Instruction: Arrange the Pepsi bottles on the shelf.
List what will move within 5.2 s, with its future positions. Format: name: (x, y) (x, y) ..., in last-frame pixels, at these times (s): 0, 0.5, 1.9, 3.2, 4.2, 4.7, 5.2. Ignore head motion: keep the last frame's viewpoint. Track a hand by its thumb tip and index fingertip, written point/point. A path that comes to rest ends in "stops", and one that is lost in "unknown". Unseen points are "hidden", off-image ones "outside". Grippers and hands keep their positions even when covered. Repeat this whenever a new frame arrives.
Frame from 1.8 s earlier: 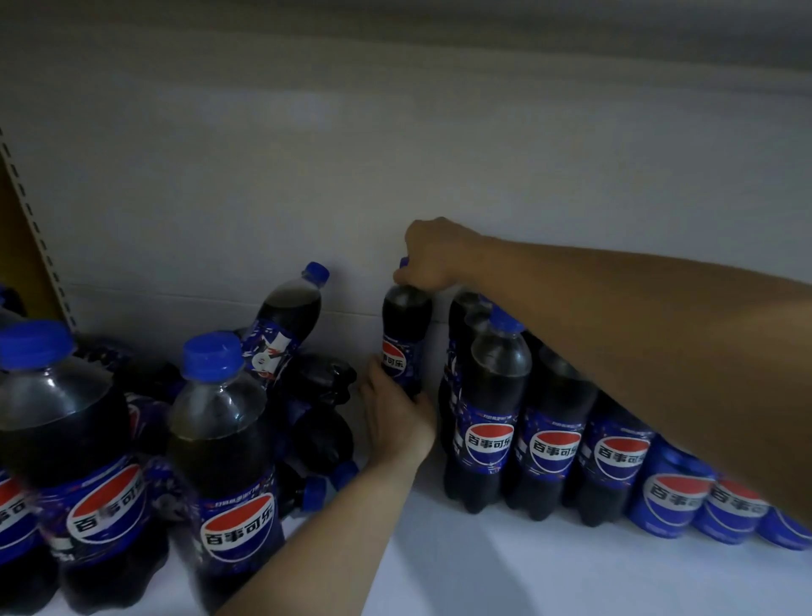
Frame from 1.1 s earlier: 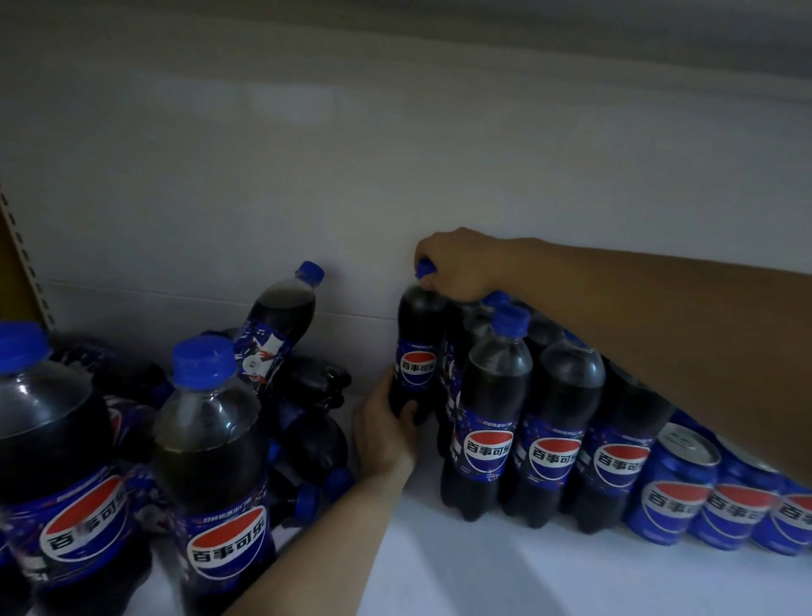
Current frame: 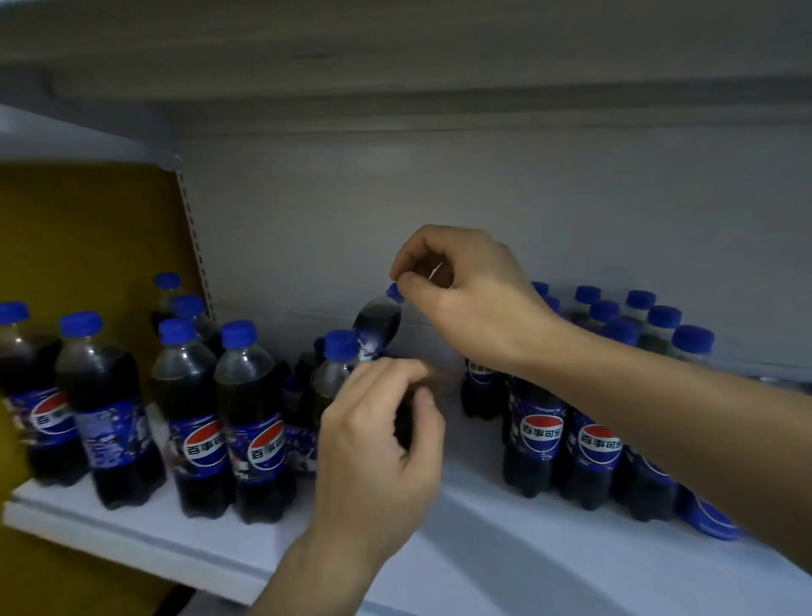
Pepsi bottle with blue cap: (335, 400) (345, 404) (486, 368) (472, 350) stops
Pepsi bottle with blue cap: (373, 333) (373, 333) (373, 333) (372, 285) (486, 373) (484, 393) (475, 395)
left hand: (418, 390)/(437, 379) (386, 415)/(327, 341) (487, 423)/(473, 371) (395, 334)/(351, 279) (482, 418)/(480, 374) (484, 434)/(470, 389) (358, 395)/(361, 365)
right hand: (403, 273)/(393, 274) (326, 360)/(330, 345) (476, 317)/(483, 300) (447, 262)/(441, 215) (477, 306)/(468, 297) (473, 330)/(469, 324) (372, 332)/(377, 316)

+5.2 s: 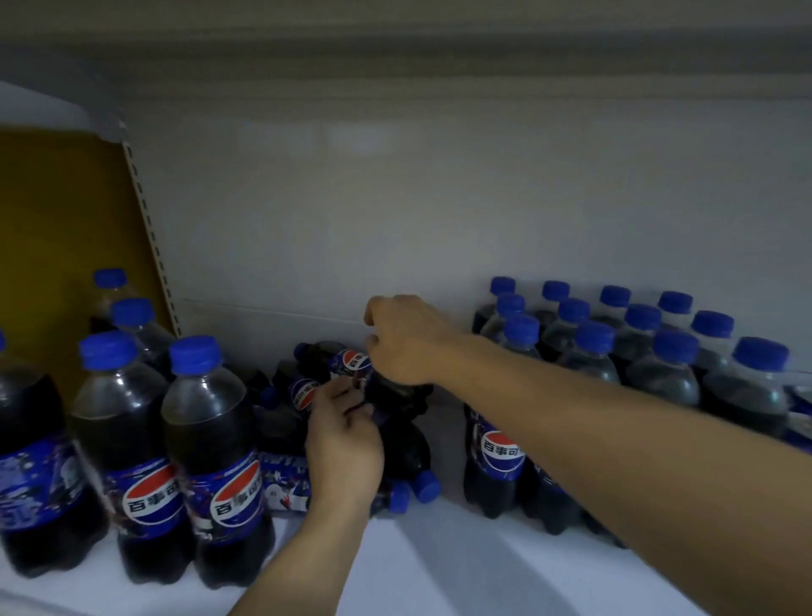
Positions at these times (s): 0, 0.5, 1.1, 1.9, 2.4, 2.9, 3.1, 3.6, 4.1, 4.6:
Pepsi bottle with blue cap: (358, 368) (355, 371) (405, 323) (439, 333) (431, 349) (452, 351) stops
Pepsi bottle with blue cap: (400, 445) (400, 445) (400, 445) (400, 445) (400, 445) (388, 412) (402, 407) (456, 409) (446, 390) (437, 380)
left hand: (352, 417)/(355, 380) (347, 381)/(373, 379) (379, 337)/(387, 308) (460, 393)/(462, 355) (453, 402)/(464, 386) (426, 482)/(451, 454) (435, 417)/(437, 386) (442, 342)/(444, 333) (468, 426)/(444, 380) (451, 425)/(433, 387)
right hand: (368, 341)/(373, 321) (357, 386)/(376, 360) (376, 219)/(406, 238) (429, 280)/(463, 270) (430, 293)/(460, 280) (456, 368)/(445, 344) (476, 395)/(461, 369) (397, 323)/(394, 308) (402, 309)/(448, 294) (422, 319)/(439, 296)

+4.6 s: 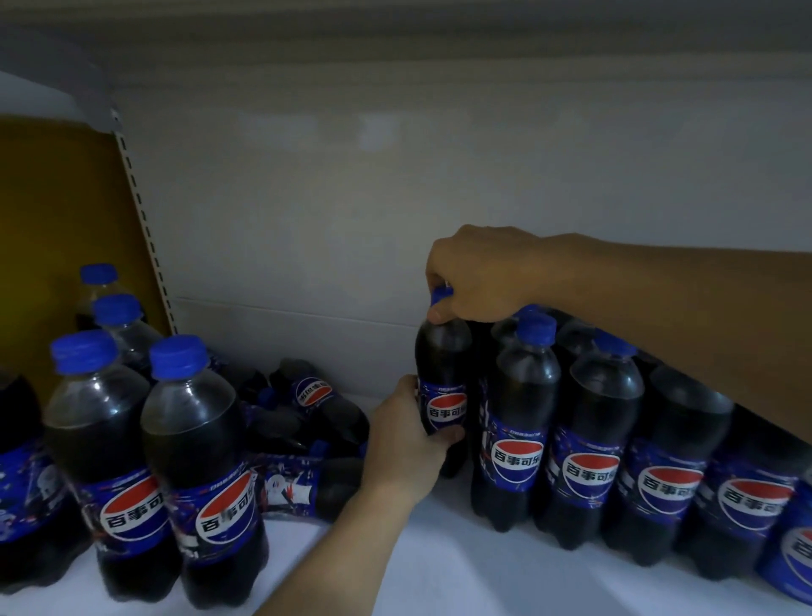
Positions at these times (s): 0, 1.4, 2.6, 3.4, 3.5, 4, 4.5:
Pepsi bottle with blue cap: (445, 385) (435, 342) stops
Pepsi bottle with blue cap: (302, 488) (316, 474) (421, 437) (449, 419) stops
Pepsi bottle with blue cap: (203, 472) (203, 472) (203, 472) (203, 472) (203, 472) (203, 472) (260, 450)
left hand: (458, 430)/(438, 390) (348, 457)/(365, 411) (437, 516)/(402, 455) (462, 482)/(445, 444) (462, 481)/(444, 441) (206, 476)/(242, 480) (243, 416)/(235, 378)
right hand: (428, 318)/(446, 293) (386, 478)/(387, 461) (370, 344)/(433, 334) (423, 343)/(441, 332) (421, 335)/(428, 306) (236, 340)/(244, 302) (217, 341)/(255, 340)

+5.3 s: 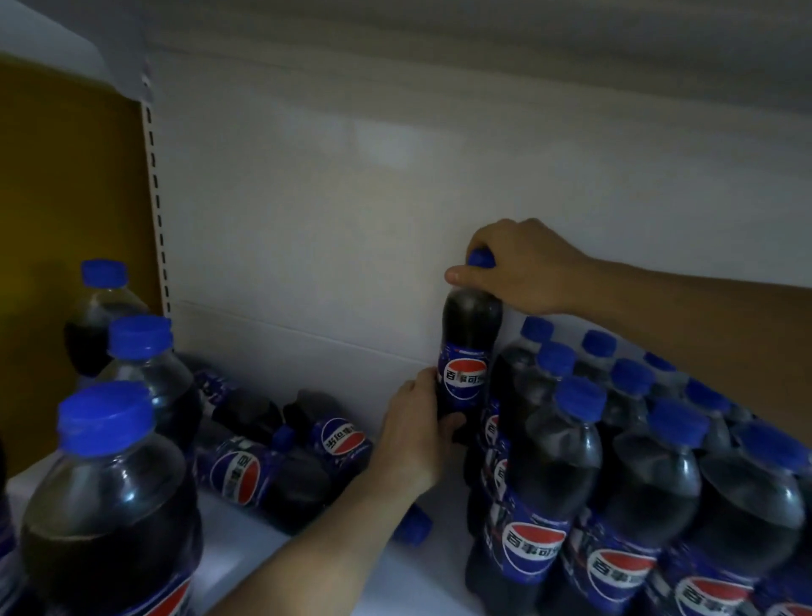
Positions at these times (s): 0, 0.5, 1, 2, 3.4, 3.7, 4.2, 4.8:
Pepsi bottle with blue cap: (468, 349) (456, 394) (452, 394) (464, 368) stops
Pepsi bottle with blue cap: (345, 447) (345, 447) (345, 447) (374, 411) (455, 433) (466, 415) stops
Pepsi bottle with blue cap: (254, 476) (254, 476) (254, 476) (254, 476) (254, 476) (254, 476) (284, 477) (375, 460)
left hand: (456, 419)/(448, 381) (440, 443)/(431, 413) (435, 440)/(427, 410) (353, 478)/(319, 394) (429, 493)/(433, 445) (343, 477)/(337, 410) (352, 538)/(362, 476) (396, 509)/(385, 427)
right hand: (441, 278)/(471, 274) (437, 333)/(486, 318) (435, 305)/(462, 295) (389, 397)/(402, 385) (434, 350)/(418, 350) (413, 490)/(397, 480) (370, 538)/(381, 520) (405, 474)/(404, 444)

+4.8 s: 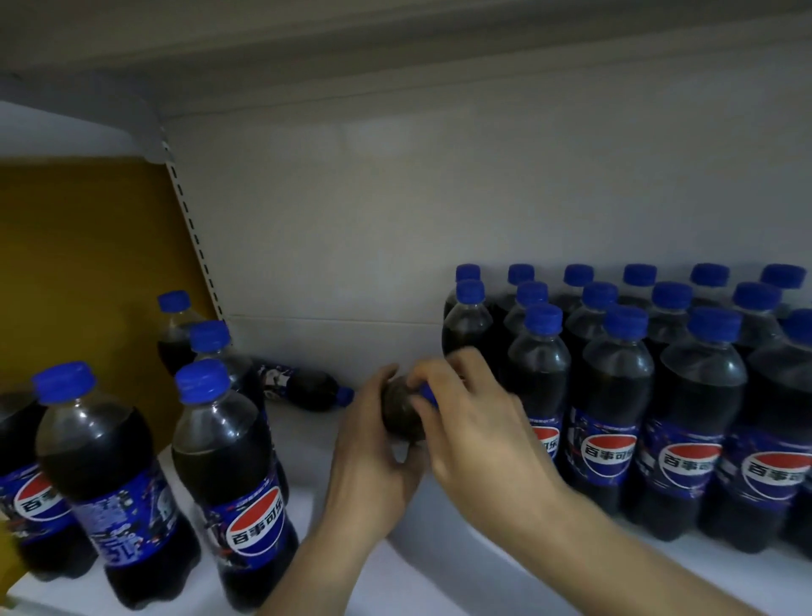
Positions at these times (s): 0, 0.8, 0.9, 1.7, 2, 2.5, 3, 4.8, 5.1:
Pepsi bottle with blue cap: (403, 406) (463, 406) (464, 405) (458, 409) stops
Pepsi bottle with blue cap: (232, 489) (232, 489) (232, 489) (232, 489) (232, 489) (279, 439) (392, 320) (365, 339) (365, 339)
Pepsi bottle with blue cap: (292, 385) (292, 385) (292, 385) (292, 385) (292, 385) (292, 385) (292, 385) (306, 392) (272, 359)
left hand: (423, 437)/(402, 376) (481, 485)/(463, 412) (480, 484)/(462, 411) (431, 412)/(411, 354) (229, 426)/(234, 396) (311, 461)/(243, 371) (413, 400)/(384, 344) (403, 557)/(379, 511) (376, 470)/(330, 441)
right hand: (409, 397)/(406, 378) (450, 319)/(442, 289) (451, 319)/(447, 287) (382, 314)/(382, 283) (226, 316)/(217, 294) (241, 352)/(244, 341) (373, 244)/(373, 234) (323, 408)/(328, 367) (298, 356)/(309, 337)

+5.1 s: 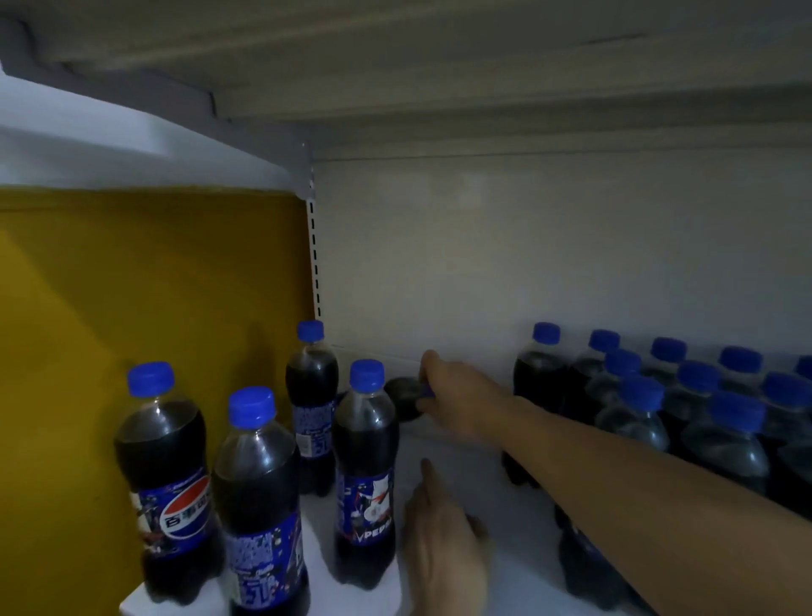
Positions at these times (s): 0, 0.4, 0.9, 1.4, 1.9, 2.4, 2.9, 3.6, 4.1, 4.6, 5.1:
Pepsi bottle with blue cap: (396, 400) (468, 406) (523, 428) (537, 435) (542, 436) (549, 453) (549, 453) hidden hidden hidden hidden
Pepsi bottle with blue cap: (365, 476) (365, 476) (365, 476) (365, 476) (365, 476) (372, 489) (507, 448) (547, 479) (547, 477) (541, 492) (541, 492)
left hand: (462, 533)/(417, 492) (507, 480)/(432, 412) (530, 499)/(510, 445) (553, 503)/(526, 449) (555, 502)/(527, 450) (475, 497)/(483, 478) (535, 537)/(482, 477) (550, 558)/(529, 500) (557, 555)/(527, 488) (565, 534)/(506, 460) (334, 542)/(211, 477)
right hand: (420, 400)/(430, 382) (438, 322)/(460, 323) (501, 356)/(542, 349) (520, 365)/(545, 358) (521, 348)/(534, 336) (350, 393)/(327, 371) (475, 325)/(508, 339) (522, 383)/(544, 382) (529, 389)/(546, 381) (513, 440)/(499, 394) (232, 442)/(195, 412)

